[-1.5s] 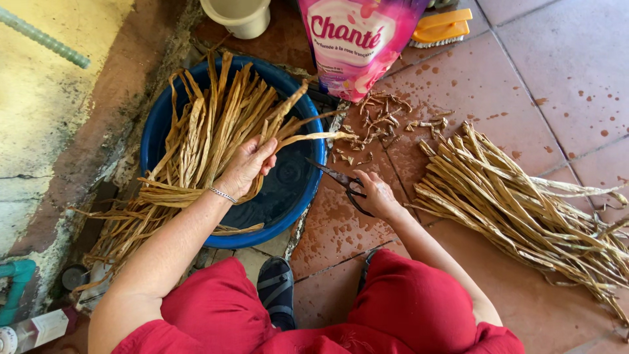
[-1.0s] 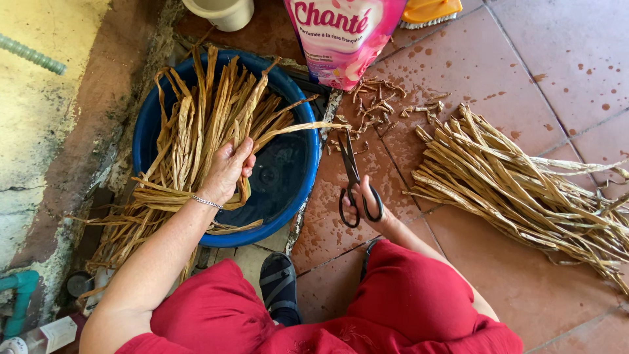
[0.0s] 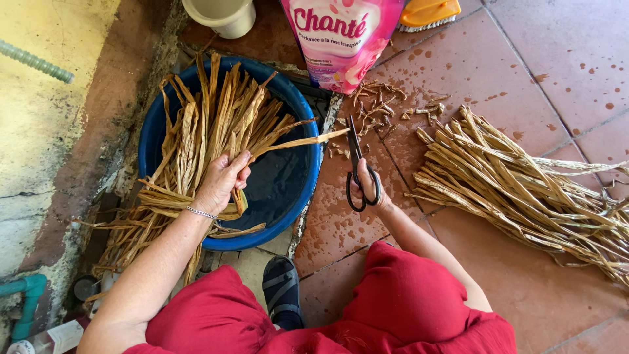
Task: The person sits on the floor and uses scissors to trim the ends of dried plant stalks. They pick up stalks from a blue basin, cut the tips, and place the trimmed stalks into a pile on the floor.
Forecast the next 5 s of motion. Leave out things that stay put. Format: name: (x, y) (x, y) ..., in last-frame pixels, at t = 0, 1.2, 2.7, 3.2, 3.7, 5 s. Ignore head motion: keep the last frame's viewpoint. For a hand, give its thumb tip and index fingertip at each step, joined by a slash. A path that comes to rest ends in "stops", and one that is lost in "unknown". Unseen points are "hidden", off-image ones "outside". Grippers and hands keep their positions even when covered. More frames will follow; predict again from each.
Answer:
black-handled scissors: (358, 167) (337, 189) (347, 197) (339, 183) (344, 190) (332, 198)
small bunch of dried stalks: (239, 160) (255, 168) (266, 174) (272, 186) (269, 184) (228, 154)
left hand: (247, 153)/(248, 162) (265, 160)/(268, 161) (272, 161)/(283, 167) (284, 177)/(287, 174) (284, 174)/(286, 178) (245, 140)/(241, 144)
right hand: (364, 161)/(348, 173) (335, 198)/(332, 191) (339, 209)/(344, 182) (341, 198)/(337, 181) (341, 202)/(337, 193) (339, 211)/(341, 189)

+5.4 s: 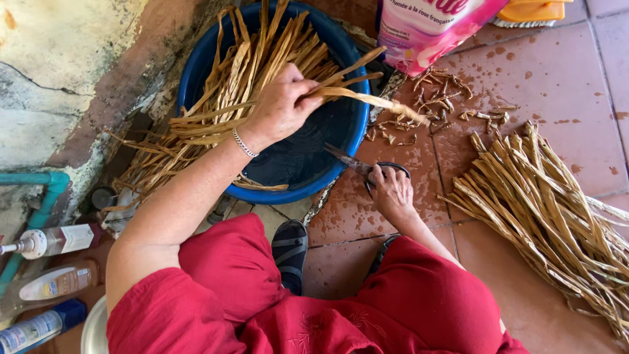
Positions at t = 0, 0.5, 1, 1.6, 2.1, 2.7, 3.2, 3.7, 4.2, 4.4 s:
small bunch of dried stalks: (295, 98) (373, 158) (624, 257) (571, 266) hidden hidden hidden hidden hidden hidden
bundle of flat dried stalks: hidden hidden hidden hidden hidden hidden hidden (318, 131) (301, 134) (308, 130)
left hand: (322, 103)/(315, 93) (375, 164)/(395, 130) (339, 157)/(345, 148) (337, 167)/(338, 161) (283, 138)/(287, 121) (299, 139)/(298, 133) (300, 124)/(301, 118) (306, 131)/(305, 136) (313, 133)/(317, 138) (326, 122)/(330, 131)
right hand: (373, 187)/(376, 163) (364, 156)/(364, 148) outside (582, 272)/(589, 280) (505, 317)/(468, 311) (311, 253)/(320, 257) (250, 208)/(239, 208) (323, 169)/(333, 154) (331, 101)/(325, 104) (326, 109)/(313, 113)

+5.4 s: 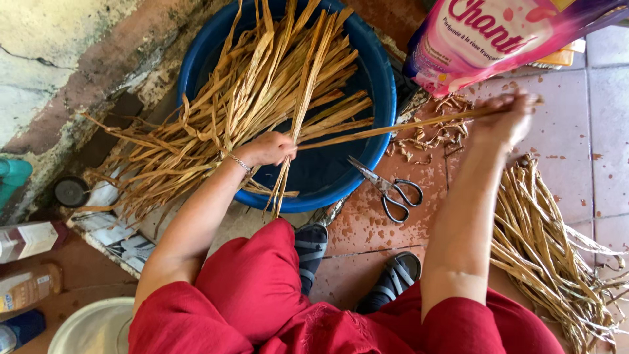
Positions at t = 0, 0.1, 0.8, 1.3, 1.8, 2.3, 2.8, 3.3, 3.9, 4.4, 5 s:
bundle of flat dried stalks: (378, 132) (345, 142) (335, 176) (333, 171) (330, 176) (317, 151) (317, 148) (321, 144) (321, 139) (322, 138) (324, 147)
few long dried stalks: (303, 103) (301, 104) (256, 118) (225, 104) stops
left hand: (292, 153)/(286, 162) (269, 155)/(265, 161) (258, 130)/(260, 128) (299, 148)/(304, 136) (297, 146)/(295, 144) (302, 140)/(300, 139) (338, 134)/(338, 135) (328, 128)/(332, 131) (333, 128)/(332, 126) (334, 136)/(332, 131) (330, 142)/(323, 147)
right hand: (533, 98)/(514, 95) (483, 89)/(471, 92) (371, 119)/(368, 114) (380, 128)/(372, 126) (365, 135)/(359, 132) (370, 122)/(364, 114) (345, 130)/(349, 130) (372, 119)/(361, 105) (348, 122)/(349, 114) (348, 131)/(350, 121) (339, 134)/(344, 135)

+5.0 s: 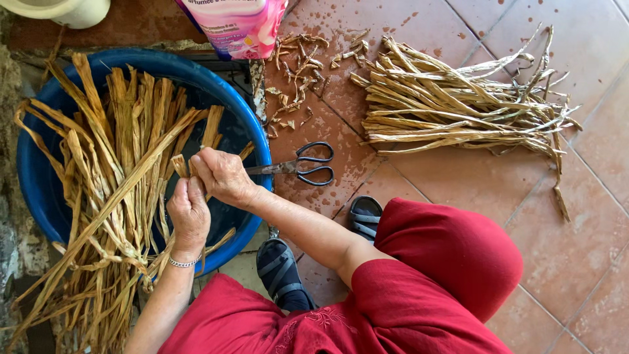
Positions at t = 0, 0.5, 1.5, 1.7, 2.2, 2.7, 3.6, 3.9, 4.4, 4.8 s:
bundle of flat dried stalks: (195, 187) (185, 178) (181, 180) (178, 180) (194, 181) (212, 167) (219, 192) (236, 193) (218, 186) (207, 194)
left hand: (196, 178)/(197, 185) (191, 174)/(190, 173) (190, 170)/(185, 153) (185, 173)/(151, 143) (201, 162)/(211, 175) (209, 174)/(218, 189) (209, 194)/(212, 180) (217, 184)/(219, 182) (202, 175)/(203, 175) (199, 161)/(203, 157)
right hand: (194, 166)/(200, 163) (187, 157)/(190, 153) (185, 149)/(168, 148) (184, 150)/(169, 141) (201, 139)/(191, 131) (252, 79)/(247, 91) (229, 126)/(229, 124) (239, 130)/(235, 130) (213, 128)/(208, 120) (198, 148)/(185, 148)

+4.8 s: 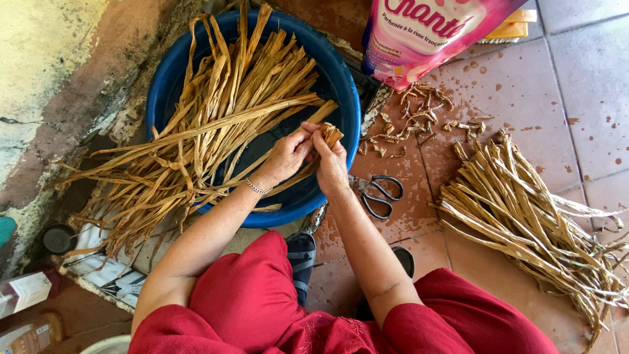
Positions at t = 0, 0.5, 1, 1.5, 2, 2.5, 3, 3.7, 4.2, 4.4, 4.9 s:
bundle of flat dried stalks: (300, 169) (302, 167) (317, 158) (310, 167) (324, 173) (335, 155) (323, 139) (311, 139) (308, 142) (306, 138) (313, 142)
left hand: (313, 141)/(315, 140) (317, 144)/(309, 152) (298, 157)/(294, 168) (236, 174)/(242, 178) (313, 124)/(305, 114) (340, 126)/(329, 129) (332, 111)/(322, 122) (310, 109)/(307, 118) (309, 129)/(308, 129) (302, 105)/(296, 120) (309, 132)/(308, 135)
right hand: (320, 131)/(310, 125) (336, 124)/(326, 126) (395, 108)/(388, 112) (408, 121)/(405, 129) (345, 134)/(338, 143) (338, 131)/(339, 135) (322, 118)/(323, 118) (322, 108)/(318, 111) (339, 101)/(330, 102) (323, 101)/(321, 105) (353, 103)/(346, 100)

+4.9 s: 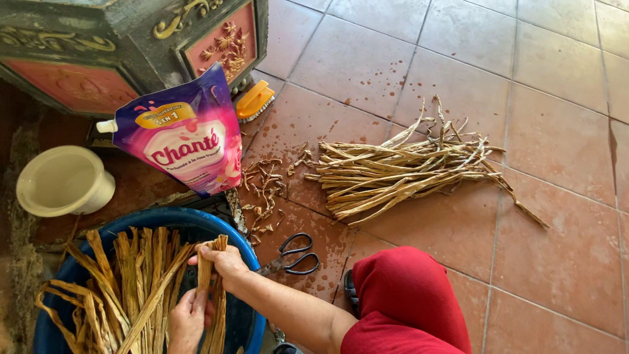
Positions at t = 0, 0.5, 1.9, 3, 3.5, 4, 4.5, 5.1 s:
bundle of flat dried stalks: (212, 295) (205, 307) (234, 299) (245, 319) (231, 320) (226, 318) (223, 290) (236, 283)
left hand: (205, 292)/(209, 292) (190, 282)/(201, 289) (214, 333)/(222, 347) (218, 321)/(216, 322) (213, 294)/(221, 293) (215, 287)/(215, 288) (212, 308)/(217, 308) outside/(197, 345)
right hand: (203, 246)/(198, 250) (185, 258)/(176, 262) (249, 201)/(251, 207) (229, 253)/(227, 254) (206, 266)/(204, 264) (206, 260)/(204, 268) (227, 197)/(225, 206) (238, 200)/(237, 211)

